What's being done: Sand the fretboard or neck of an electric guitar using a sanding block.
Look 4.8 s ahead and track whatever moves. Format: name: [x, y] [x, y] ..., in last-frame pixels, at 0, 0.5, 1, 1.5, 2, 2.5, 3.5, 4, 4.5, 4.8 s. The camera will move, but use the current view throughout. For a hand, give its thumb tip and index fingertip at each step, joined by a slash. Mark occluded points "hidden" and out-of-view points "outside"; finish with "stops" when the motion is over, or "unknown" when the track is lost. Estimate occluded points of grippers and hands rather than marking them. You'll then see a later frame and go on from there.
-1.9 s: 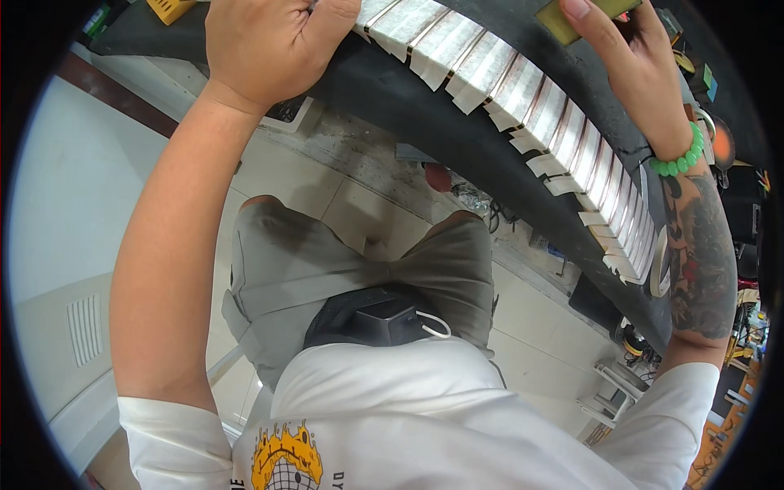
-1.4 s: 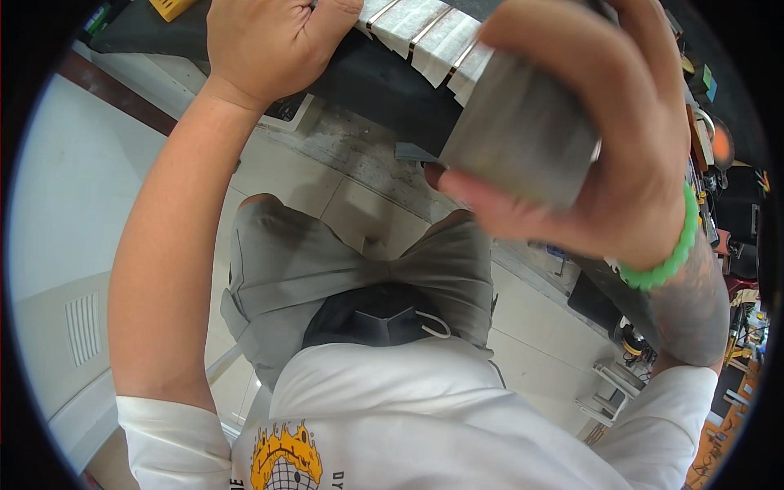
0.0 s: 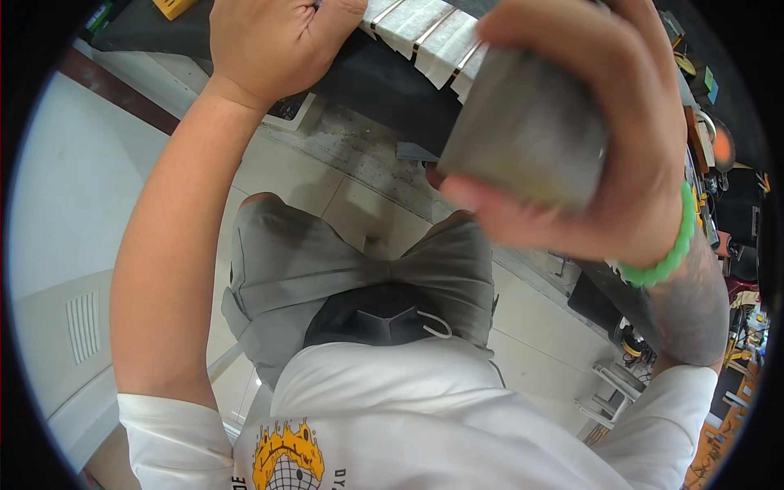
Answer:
yellow-green sanding block with gray sandpaper: [527, 129] [596, 13] [519, 176] [557, 73] [577, 33] [555, 63] [572, 29] [565, 44] [514, 121] [569, 48]
right hand: [497, 136]/[522, 7] outside [517, 101]/outside [478, 87]/outside [519, 61]/outside [503, 70]/outside [518, 64]/outside [514, 78]/outside [484, 157]/outside [517, 94]/outside

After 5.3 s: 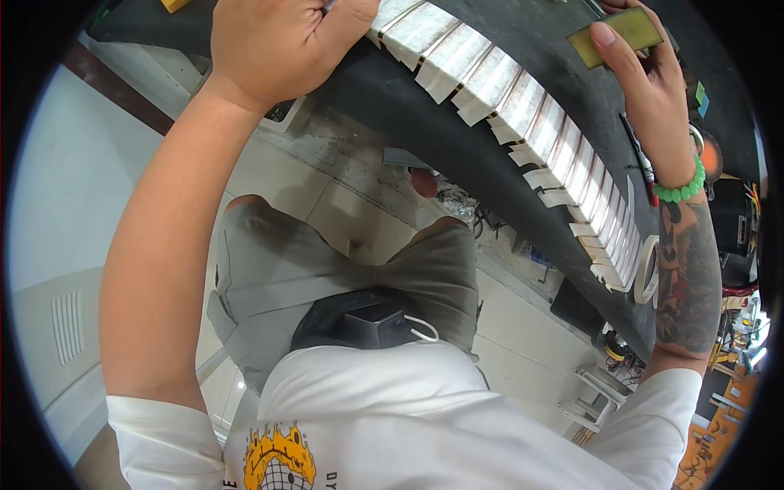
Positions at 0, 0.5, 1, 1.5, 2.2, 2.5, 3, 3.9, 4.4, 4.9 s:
yellow-green sanding block with gray sandpaper: [616, 36] [619, 54] [571, 59] [568, 37] [597, 78] [563, 164] [584, 97] [586, 80] [565, 145] [578, 134]
left hand: outside outside outside outside [467, 23]/[450, 3] [480, 35]/[447, 23] [487, 37]/[455, 26] [486, 34]/[458, 26] [486, 33]/[457, 25] [495, 32]/[464, 22]
right hand: [599, 28]/[604, 1] [612, 44]/[601, 11] [535, 72]/outside [544, 43]/outside [556, 102]/[597, 26] [509, 189]/[575, 62] [529, 125]/[577, 31] [547, 106]/[587, 22] [511, 135]/[578, 26] [512, 142]/[588, 26]

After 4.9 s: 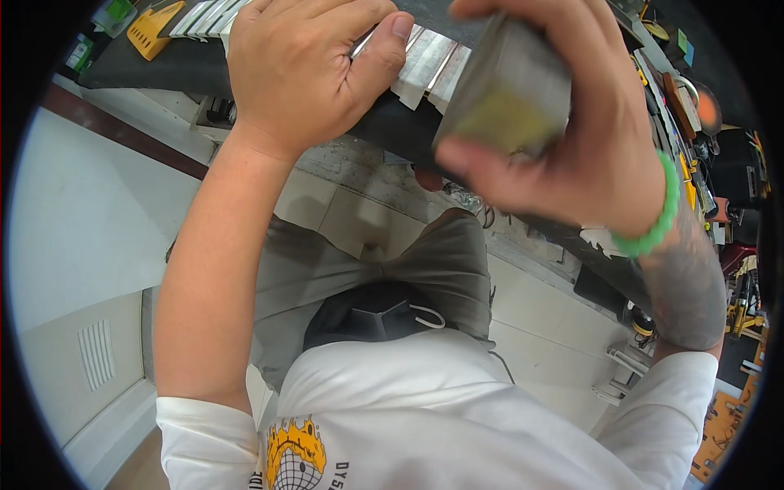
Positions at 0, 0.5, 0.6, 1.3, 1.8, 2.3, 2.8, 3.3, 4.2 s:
yellow-green sanding block with gray sandpaper: [506, 92] [525, 28] [531, 34] [534, 25] [567, 17] [516, 119] [519, 67] [521, 35] [481, 121]
right hand: [450, 118]/outside [495, 64]/outside [484, 74]/outside [492, 62]/outside [542, 9]/outside [429, 124]/outside [487, 94]/[492, 1] [491, 88]/outside [441, 157]/[458, 6]

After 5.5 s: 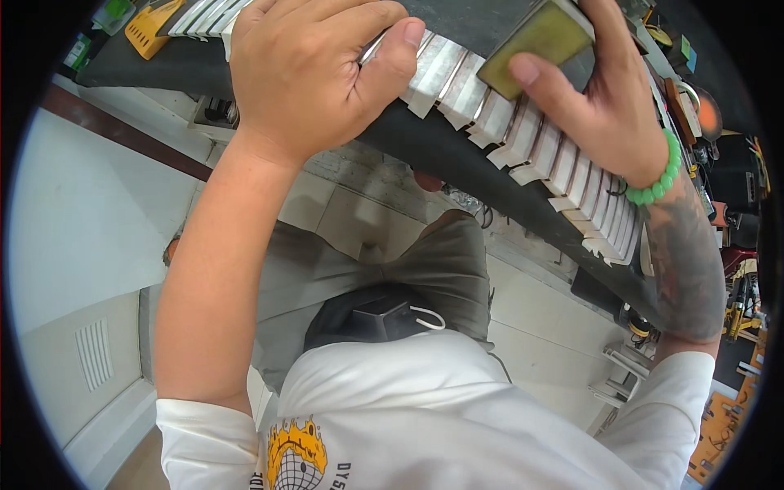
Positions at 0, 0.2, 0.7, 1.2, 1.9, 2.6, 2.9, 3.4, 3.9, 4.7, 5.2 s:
yellow-green sanding block with gray sandpaper: [539, 45] [499, 174] [532, 60] [528, 59] [519, 107] [507, 146] [527, 81] [505, 158] [527, 74] [523, 61] [490, 124]
right hand: [511, 102]/outside [479, 176]/[491, 27] [493, 117]/outside [485, 126]/[488, 20] [483, 155]/[493, 5] [487, 152]/[479, 13] [500, 123]/outside [491, 112]/[500, 5] [499, 115]/outside [482, 109]/outside [465, 123]/[478, 20]

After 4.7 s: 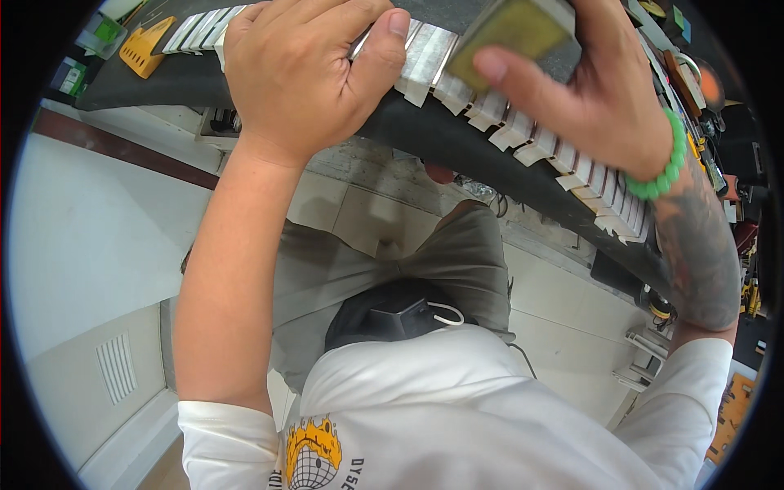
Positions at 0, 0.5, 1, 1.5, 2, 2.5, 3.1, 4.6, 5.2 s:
yellow-green sanding block with gray sandpaper: [512, 37] [487, 104] [523, 22] [519, 32] [511, 62] [494, 116] [512, 34] [517, 70] [504, 54]
left hand: [407, 13]/[392, 13] [400, 12]/[385, 12] [410, 13]/[391, 11] [404, 12]/[386, 10] [405, 11]/[389, 10] [406, 10]/[391, 13] [413, 12]/[392, 11] [402, 9]/[382, 14] [392, 14]/[374, 17]
right hand: [479, 90]/outside [463, 105]/outside [507, 40]/outside [498, 66]/outside [493, 55]/outside [485, 82]/outside [480, 69]/outside [492, 114]/outside [484, 121]/outside

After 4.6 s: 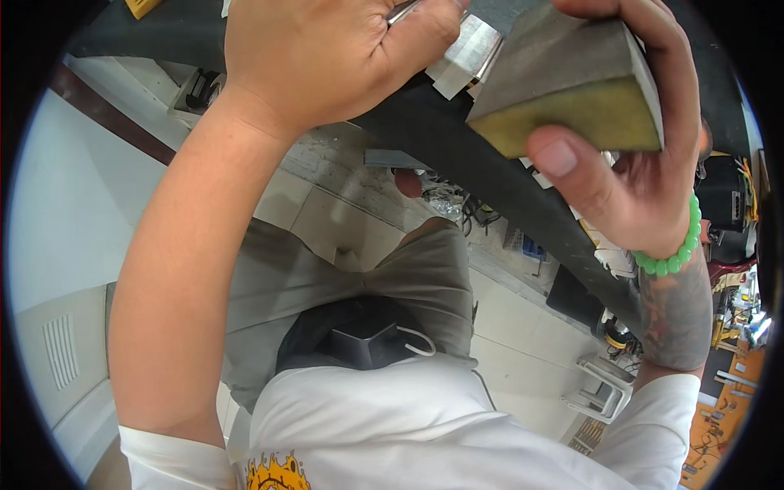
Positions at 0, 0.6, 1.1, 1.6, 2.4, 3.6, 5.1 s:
yellow-green sanding block with gray sandpaper: [568, 86] [572, 65] [571, 62] [564, 86] [558, 64] [560, 153] [559, 30]
left hand: outside outside outside outside outside outside [443, 1]/[412, 3]
right hand: [526, 125]/outside [528, 128]/outside [504, 93]/outside [511, 116]/outside [513, 77]/outside [525, 154]/[561, 6] [542, 54]/outside

